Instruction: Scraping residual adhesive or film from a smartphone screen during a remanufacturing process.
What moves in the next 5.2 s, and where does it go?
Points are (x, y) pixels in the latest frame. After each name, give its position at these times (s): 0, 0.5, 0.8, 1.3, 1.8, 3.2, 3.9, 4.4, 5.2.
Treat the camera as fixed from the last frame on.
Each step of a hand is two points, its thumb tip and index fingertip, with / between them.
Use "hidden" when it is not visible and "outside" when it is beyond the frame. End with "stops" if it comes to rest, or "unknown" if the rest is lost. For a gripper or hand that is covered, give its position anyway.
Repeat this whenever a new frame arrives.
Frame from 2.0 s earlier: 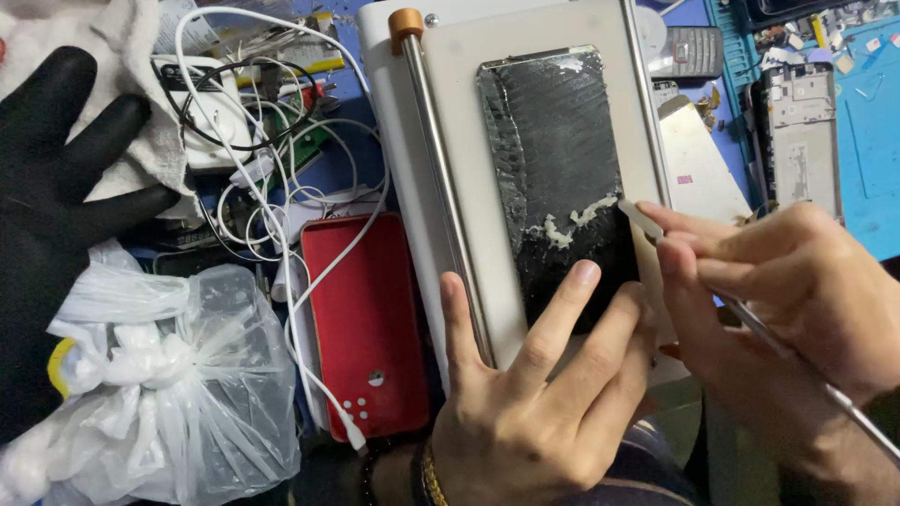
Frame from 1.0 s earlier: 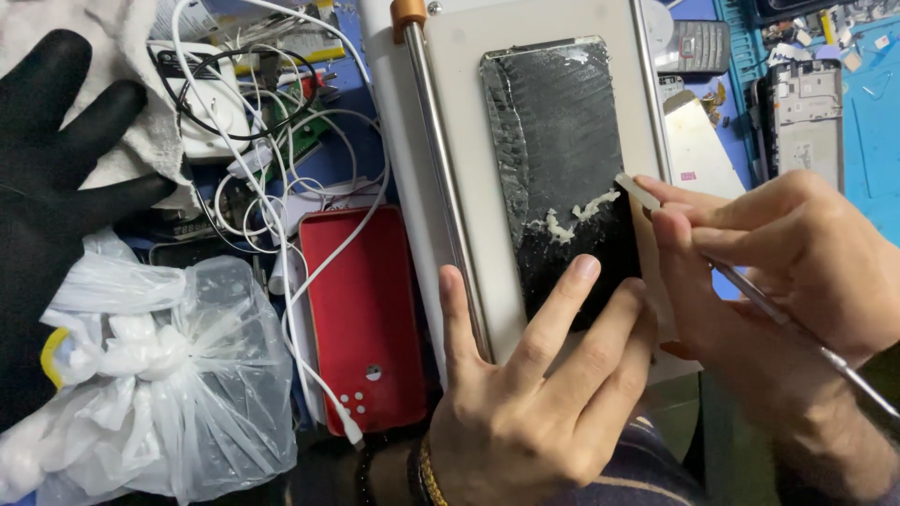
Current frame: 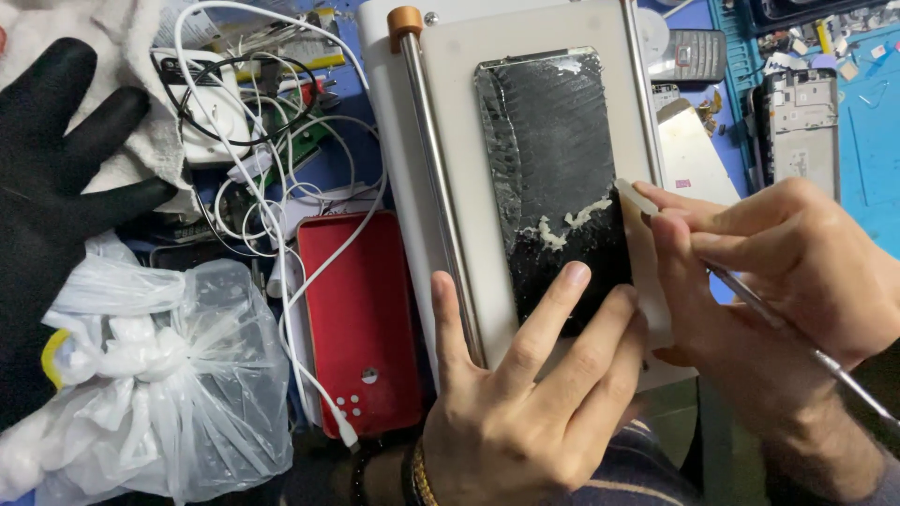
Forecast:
metal scraper with flat blade: (757, 302) (754, 297) (749, 296) (764, 304) (755, 296) (755, 293) (778, 293) (781, 286) (773, 288)
left hand: (629, 377)/(629, 328) (640, 372)/(624, 323) (631, 370)/(626, 319) (636, 366)/(627, 322) (638, 392)/(629, 324) (642, 387)/(632, 324) (657, 381)/(625, 309) (653, 384)/(620, 304) (650, 378)/(616, 305)
right hand: (665, 228)/(716, 256) (670, 229)/(709, 241) (660, 225)/(707, 244) (686, 227)/(711, 271) (661, 229)/(709, 257) (642, 231)/(691, 241) (675, 243)/(721, 259) (678, 232)/(730, 255) (675, 245)/(730, 260)

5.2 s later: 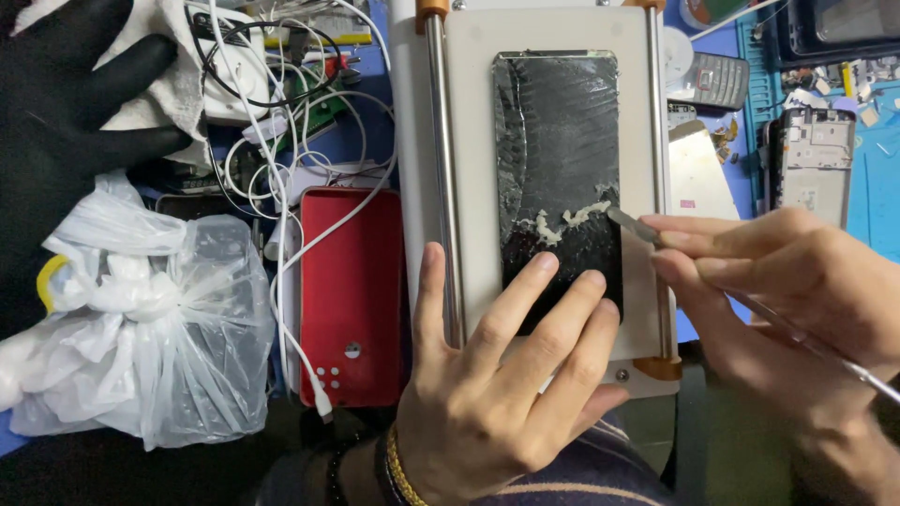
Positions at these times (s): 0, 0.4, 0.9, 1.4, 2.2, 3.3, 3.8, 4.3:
metal scraper with flat blade: (758, 308) (753, 300) (750, 320) (751, 329) (751, 310) (744, 318) (739, 302) (733, 285)
left hand: (628, 385)/(603, 308) (624, 385)/(602, 305) (628, 384)/(603, 309) (626, 384)/(603, 312) (622, 382)/(602, 317) (627, 390)/(598, 326) (618, 381)/(600, 318) (620, 386)/(600, 318)
right hand: (668, 257)/(719, 275) (659, 249)/(701, 259) (656, 260)/(693, 270) (655, 267)/(664, 264) (668, 243)/(685, 273) (661, 245)/(670, 277) (659, 247)/(711, 263) (655, 255)/(706, 267)

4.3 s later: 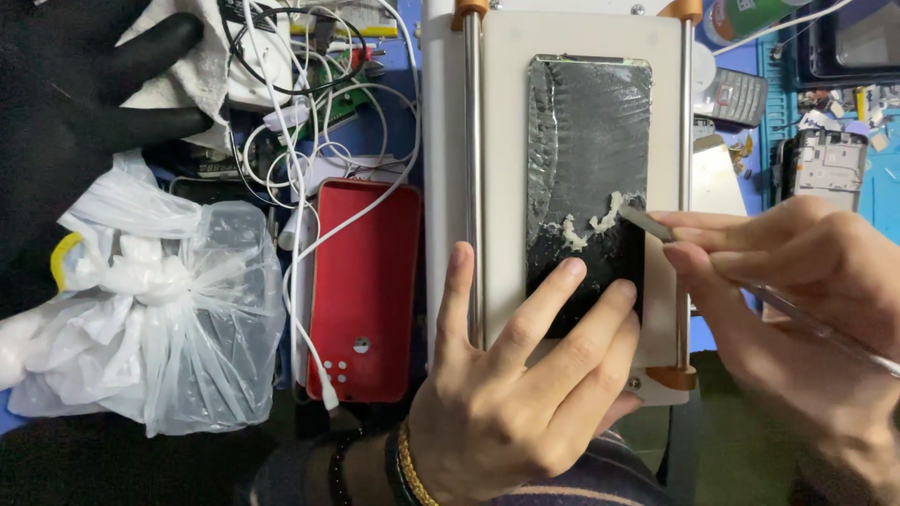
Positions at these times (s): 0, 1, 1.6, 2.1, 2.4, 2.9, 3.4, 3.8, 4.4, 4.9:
metal scraper with flat blade: (765, 292) (768, 259) (766, 273) (758, 295) (761, 312) (763, 318) (763, 310) (759, 300) (760, 300) (761, 316)
right hand: (684, 260)/(739, 273) (694, 221)/(751, 227) (702, 232)/(729, 259) (690, 261)/(742, 268) (694, 265)/(746, 288) (695, 247)/(740, 276) (687, 245)/(741, 266) (680, 232)/(714, 243) (680, 242)/(725, 270) (666, 249)/(706, 267)

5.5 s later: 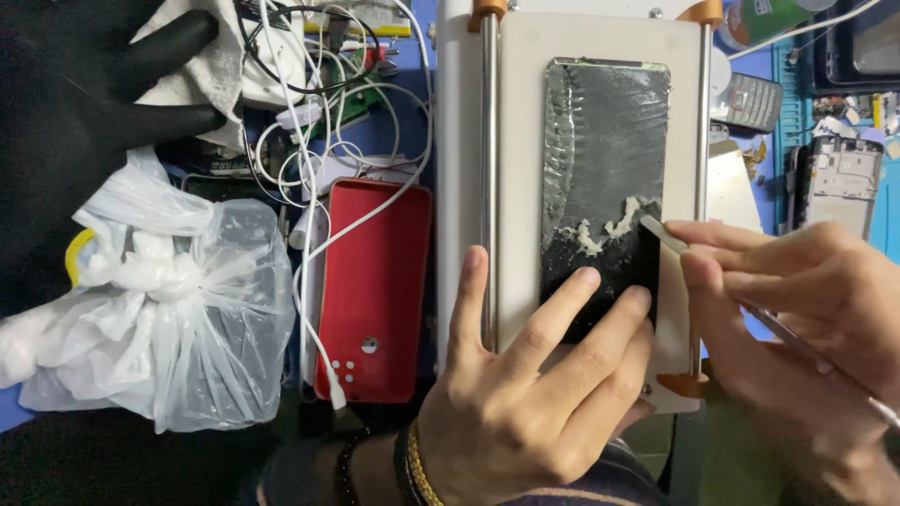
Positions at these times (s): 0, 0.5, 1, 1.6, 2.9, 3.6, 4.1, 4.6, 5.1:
metal scraper with flat blade: (773, 323) (770, 321) (758, 340) (756, 347) (753, 322) (753, 307) (756, 312) (754, 309) (758, 316)
left hand: (653, 390)/(635, 328) (648, 390)/(630, 331) (632, 375)/(628, 336) (632, 370)/(630, 335) (627, 374)/(624, 335) (643, 386)/(627, 328) stops
right hand: (698, 270)/(725, 298) (692, 256)/(727, 294) (664, 260)/(713, 284) (661, 263)/(712, 297) (661, 241)/(708, 274) (690, 270)/(665, 268) (678, 252)/(674, 273) (680, 244)/(715, 268) (676, 250)/(667, 271)

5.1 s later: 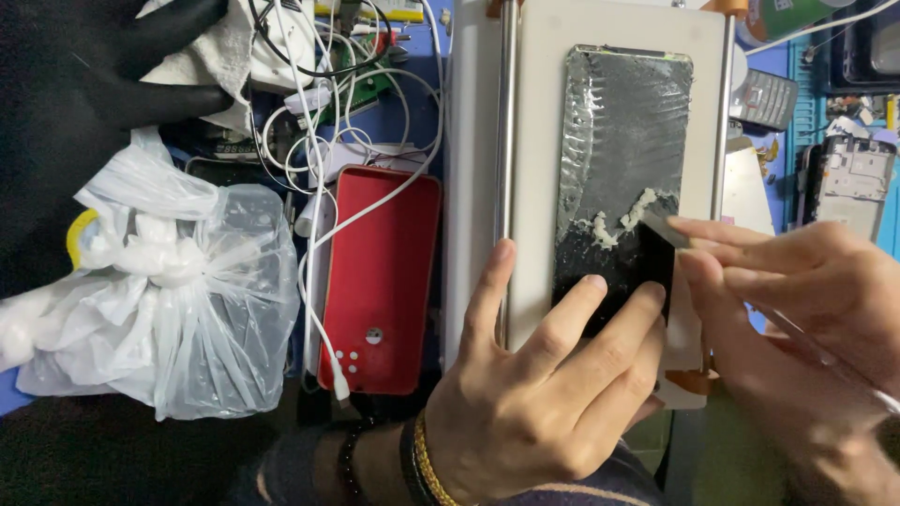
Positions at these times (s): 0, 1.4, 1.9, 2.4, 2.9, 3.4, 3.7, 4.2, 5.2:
metal scraper with flat blade: (775, 313) (769, 310) (773, 318) (787, 290) (772, 337) (762, 319) (758, 316) (762, 323) (764, 339)
left hand: (655, 378)/(644, 330) (643, 371)/(639, 328) (633, 376)/(644, 330) (645, 384)/(646, 328) (640, 374)/(644, 329) (629, 369)/(632, 338) (625, 365)/(633, 335) (627, 365)/(633, 334) (638, 365)/(629, 340)
right hand: (692, 246)/(682, 267) (688, 231)/(704, 267) (690, 243)/(706, 287) (731, 236)/(751, 256) (709, 299)/(758, 303) (681, 257)/(723, 286) (672, 251)/(704, 273) (678, 273)/(667, 271) (671, 301)/(651, 287)

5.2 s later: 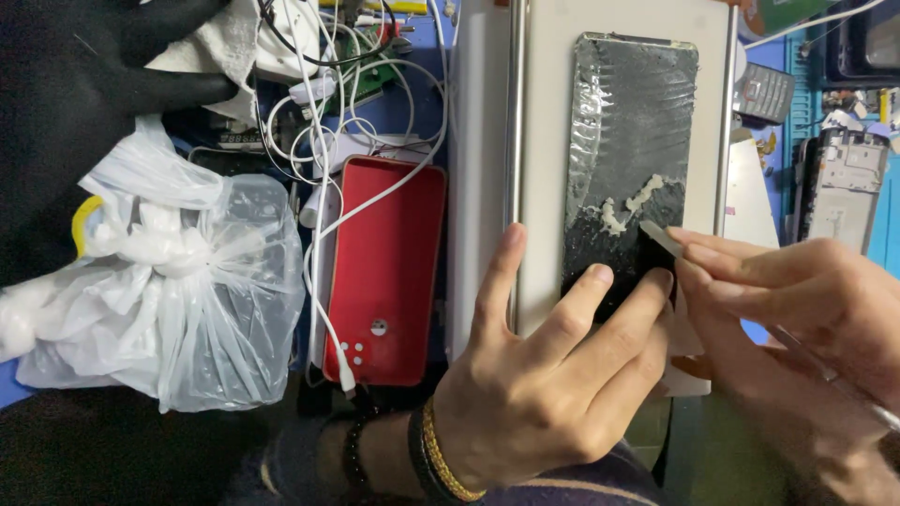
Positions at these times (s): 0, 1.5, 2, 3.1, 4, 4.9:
metal scraper with flat blade: (775, 330) (779, 330) (778, 339) (774, 320) (772, 311) (781, 316)
right hand: (680, 293)/(661, 279) (683, 261)/(726, 289) (685, 277)/(723, 298) (672, 246)/(723, 283) (665, 239)/(714, 265) (680, 250)/(731, 282)

